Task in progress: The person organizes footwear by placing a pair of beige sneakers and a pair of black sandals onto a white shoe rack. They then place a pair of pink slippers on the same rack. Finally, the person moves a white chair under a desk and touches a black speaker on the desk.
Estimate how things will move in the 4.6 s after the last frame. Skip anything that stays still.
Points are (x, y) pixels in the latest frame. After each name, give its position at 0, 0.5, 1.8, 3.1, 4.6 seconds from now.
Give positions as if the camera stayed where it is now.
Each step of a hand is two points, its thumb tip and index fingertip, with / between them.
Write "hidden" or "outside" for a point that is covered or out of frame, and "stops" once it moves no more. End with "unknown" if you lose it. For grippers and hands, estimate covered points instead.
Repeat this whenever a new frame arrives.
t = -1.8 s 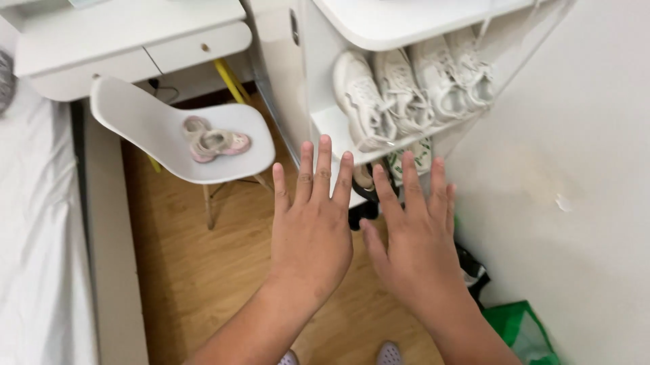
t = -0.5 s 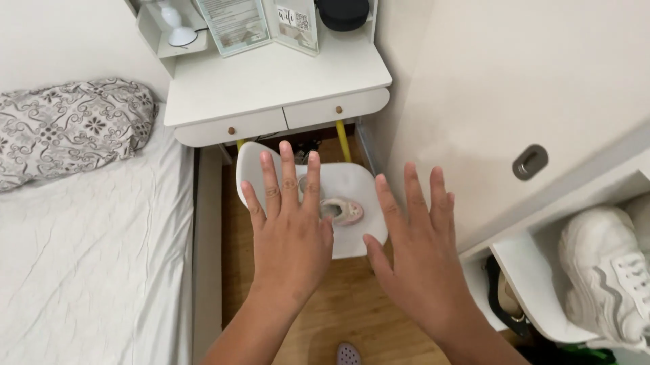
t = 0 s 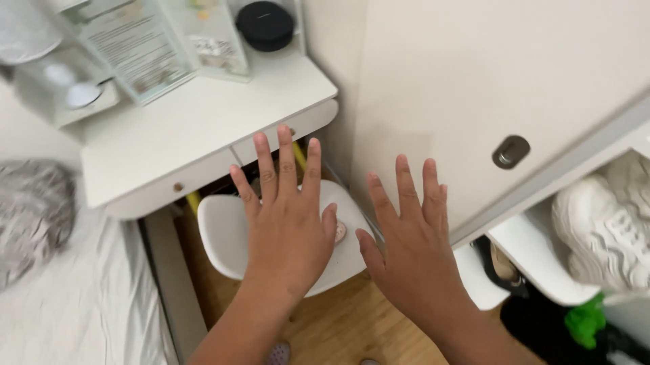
pink fur-lined slipper: (338, 232) (338, 232) (338, 232) (333, 231) (352, 193)
pink fur-lined slipper: (301, 236) (301, 236) (301, 236) (296, 219) (314, 138)
left hand: (334, 208)/(313, 140) (301, 189)/(298, 131) (319, 200)/(340, 163) (302, 240)/(321, 223) (315, 164)/(333, 142)
right hand: (359, 232)/(374, 175) (323, 213)/(350, 165) (326, 205)/(356, 190) (310, 237)/(337, 223) (312, 217)/(329, 180)

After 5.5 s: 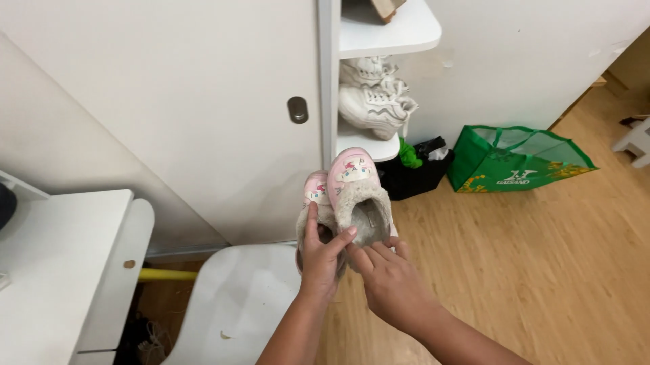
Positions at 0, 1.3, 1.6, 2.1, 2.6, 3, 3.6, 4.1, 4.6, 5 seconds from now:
pink fur-lined slipper: (360, 199) (402, 82) (420, 60) (421, 1) outside outside outside outside outside outside
pink fur-lined slipper: (317, 215) (365, 88) (405, 47) outside outside outside outside outside outside outside
left hand: (353, 229)/(317, 202) (408, 104)/(358, 86) (450, 68)/(380, 51) (458, 24)/outside outside (417, 5)/outside outside outside outside outside
right hand: (373, 274)/(352, 245) (426, 101)/(431, 73) (446, 70)/(442, 53) (444, 6)/outside outside outside outside outside outside outside

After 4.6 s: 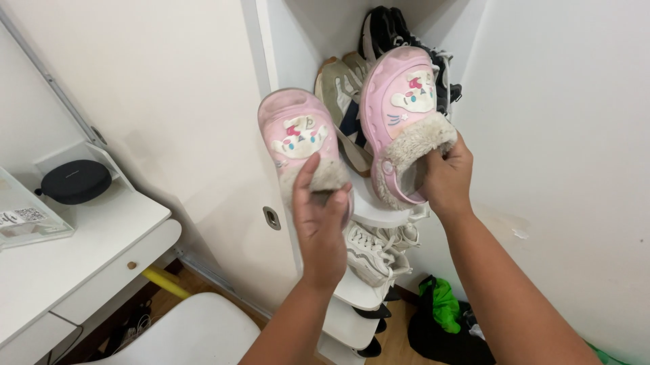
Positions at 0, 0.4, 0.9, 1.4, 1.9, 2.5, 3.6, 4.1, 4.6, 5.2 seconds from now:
pink fur-lined slipper: (404, 126) (406, 127) (417, 129) (408, 131) (393, 138) (381, 143) (371, 139) (370, 138) (368, 132) (371, 130)
pink fur-lined slipper: (303, 152) (319, 135) (318, 139) (317, 139) (310, 139) (303, 139) (300, 132) stops
left hand: (341, 195)/(318, 157) (378, 171)/(335, 119) (382, 178)/(330, 122) (363, 190)/(339, 144) (359, 192)/(361, 158) (351, 197)/(341, 152) (373, 197)/(319, 141) (368, 192)/(324, 147) (375, 191)/(333, 147) (352, 188)/(310, 150)
right hand: (423, 137)/(420, 124) (426, 139)/(427, 122) (433, 140)/(431, 129) (425, 143)/(425, 131) (411, 144)/(408, 131) (395, 152)/(393, 135) (386, 161)/(397, 129) (410, 157)/(413, 124) (357, 189)/(412, 125) (361, 182)/(417, 123)

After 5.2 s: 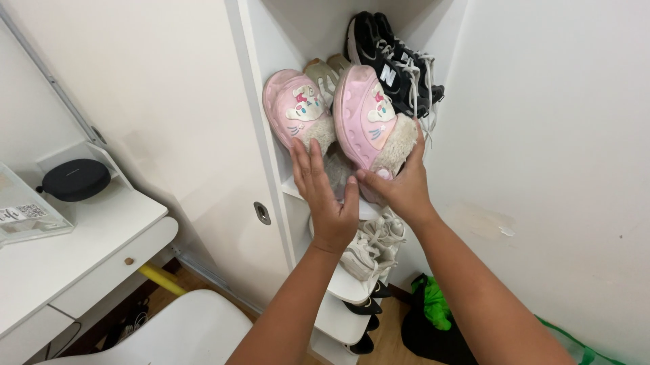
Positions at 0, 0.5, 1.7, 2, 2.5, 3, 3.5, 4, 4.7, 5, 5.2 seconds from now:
left hand: (352, 179)/(312, 141) (358, 180)/(317, 142) (353, 171)/(336, 132) (347, 177)/(322, 126) (341, 166)/(317, 113) (290, 191)/(255, 148) (202, 244)/(155, 204) outside outside outside outside
right hand: (361, 174)/(416, 119) (367, 181)/(425, 121) (364, 177)/(371, 135) (351, 181)/(366, 131) (342, 177)/(363, 114) (297, 209)/(300, 150) (215, 256)/(195, 193) outside outside outside outside

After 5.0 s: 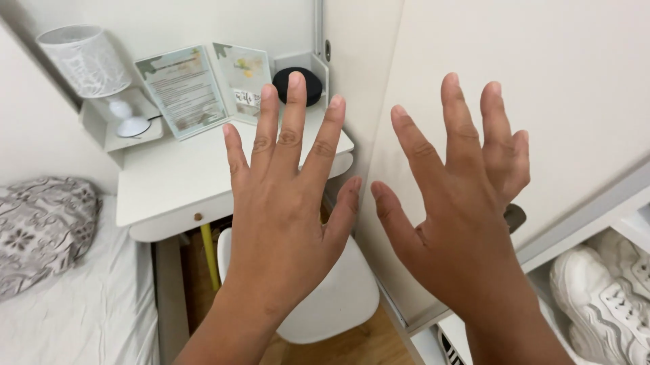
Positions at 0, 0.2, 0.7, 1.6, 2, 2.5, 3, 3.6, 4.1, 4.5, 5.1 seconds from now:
white chair with wooden legs: (320, 296) (320, 296) (320, 296) (320, 296) (320, 296) (320, 296) (320, 296) (296, 268) (287, 273) (262, 295) (233, 313)
left hand: (354, 184)/(337, 101) (346, 163)/(340, 86) (284, 188)/(284, 115) (254, 272)/(286, 213) (251, 284)/(297, 239) (238, 300)/(298, 263) (290, 288)/(320, 248) (271, 280)/(309, 248) (255, 278)/(251, 271) (226, 303)/(224, 300) (202, 330)/(201, 328)
right hand: (375, 190)/(390, 122) (360, 173)/(379, 116) (294, 199)/(335, 159) (264, 253)/(309, 232) (263, 258)/(309, 232) (268, 261)/(314, 237) (285, 288)/(321, 258) (300, 303)/(306, 286) (279, 312)/(282, 309) (264, 343)/(266, 327) (257, 357)/(254, 344)

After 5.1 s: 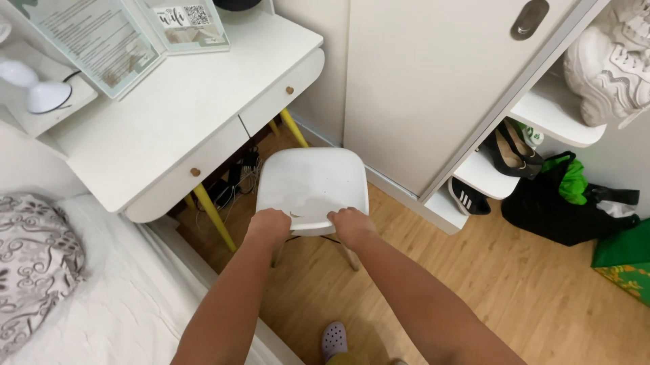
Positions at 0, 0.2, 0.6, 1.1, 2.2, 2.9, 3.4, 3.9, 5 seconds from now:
white chair with wooden legs: (312, 195) (305, 202) (305, 200) (291, 194) (269, 165) (261, 161) (265, 161) (257, 159) (279, 131)
left hand: (280, 231)/(276, 233) (279, 238)/(279, 240) (284, 238)/(281, 238) (292, 205)/(279, 185) (278, 181)/(250, 156) (268, 172)/(246, 150) (269, 167)/(245, 145) (270, 170)/(246, 145) (295, 132)/(250, 103)
right hand: (345, 227)/(334, 222) (344, 227)/(336, 220) (349, 215)/(329, 197) (335, 196)/(316, 175) (303, 182)/(287, 148) (310, 166)/(280, 141) (307, 163)/(278, 135) (305, 164)/(276, 137) (306, 94)/(285, 59)

